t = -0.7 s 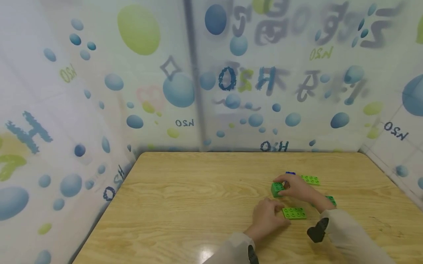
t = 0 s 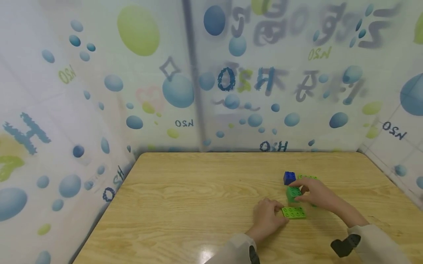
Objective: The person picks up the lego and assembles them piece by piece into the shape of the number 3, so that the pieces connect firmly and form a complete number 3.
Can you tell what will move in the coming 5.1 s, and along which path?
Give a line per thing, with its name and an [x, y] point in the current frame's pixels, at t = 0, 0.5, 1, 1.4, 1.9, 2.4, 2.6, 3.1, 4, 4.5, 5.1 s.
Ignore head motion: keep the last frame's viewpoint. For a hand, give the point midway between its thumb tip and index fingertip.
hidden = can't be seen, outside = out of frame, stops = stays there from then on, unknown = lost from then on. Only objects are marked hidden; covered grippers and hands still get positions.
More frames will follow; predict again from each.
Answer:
green square lego brick: [293, 194] [302, 207] [302, 208] stops
dark green long lego brick: [324, 200] [324, 200] [324, 200] [324, 200] [324, 200] [324, 200] [324, 200] [324, 200] [318, 195] [305, 196] [300, 202]
right hand: [288, 194] [296, 207] [296, 208] [296, 208] [294, 208] [294, 207] [300, 203] [322, 197] [317, 196] [304, 196] [298, 201]

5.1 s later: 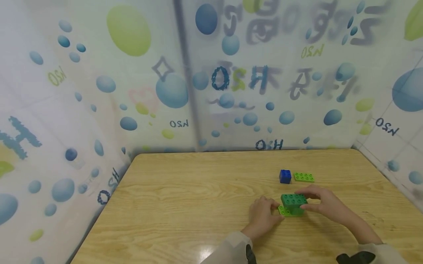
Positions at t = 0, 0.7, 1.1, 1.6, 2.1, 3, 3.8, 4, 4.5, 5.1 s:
right hand: [293, 199] [293, 199] [293, 200] [292, 200] [292, 201] [291, 173] [281, 174] [281, 174] [283, 172] [286, 173]

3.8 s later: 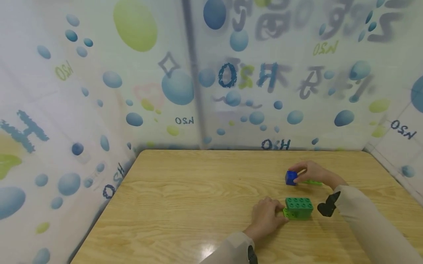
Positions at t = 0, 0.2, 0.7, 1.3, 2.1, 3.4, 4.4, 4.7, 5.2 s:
blue square lego brick: [291, 178] [292, 178] [293, 176] [297, 177] [306, 194] [307, 198] stops
right hand: [288, 175] [288, 175] [289, 174] [293, 175] [303, 190] [303, 195] [304, 195] [316, 182] [320, 176]

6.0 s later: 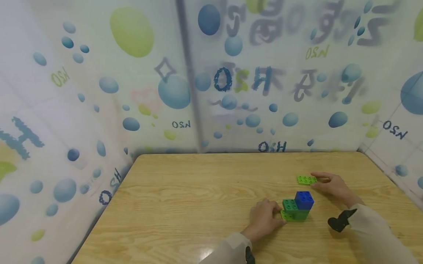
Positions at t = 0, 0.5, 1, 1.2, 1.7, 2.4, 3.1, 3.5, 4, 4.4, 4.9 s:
lime green flat lego plate: [307, 180] [307, 180] [307, 180] [308, 180] [308, 181] [304, 177] [299, 189] [298, 193] stops
right hand: [308, 179] [306, 180] [307, 181] [308, 181] [308, 180] [306, 177] [301, 189] [300, 192] [299, 194] [298, 195] [301, 192]

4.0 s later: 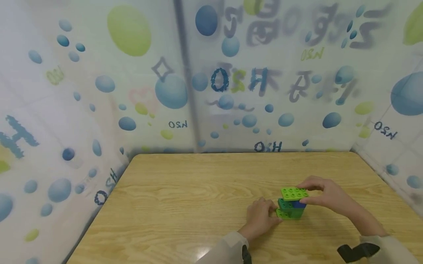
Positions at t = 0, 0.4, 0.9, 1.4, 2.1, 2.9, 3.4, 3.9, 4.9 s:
green square lego brick: [296, 213] [296, 213] [296, 213] [296, 213] [296, 213] [295, 211] [294, 209] [293, 206] [292, 204]
dark green long lego brick: [290, 206] [290, 206] [290, 206] [290, 206] [291, 206] [291, 203] [289, 198] [287, 195] [285, 194]
blue square lego brick: [299, 204] [299, 204] [299, 204] [299, 204] [301, 202] [300, 199] [295, 192] [291, 186] [288, 183]
lime green flat lego plate: [295, 194] [295, 194] [295, 193] [296, 193] [295, 193] [294, 190] [289, 183] [286, 178] [281, 175]
left hand: [277, 214] [276, 214] [277, 214] [273, 209] [281, 208] [280, 205] [277, 200] [276, 198] [273, 195]
right hand: [294, 193] [294, 194] [297, 191] [305, 198] [302, 208] [300, 203] [297, 198] [295, 195] [292, 195]

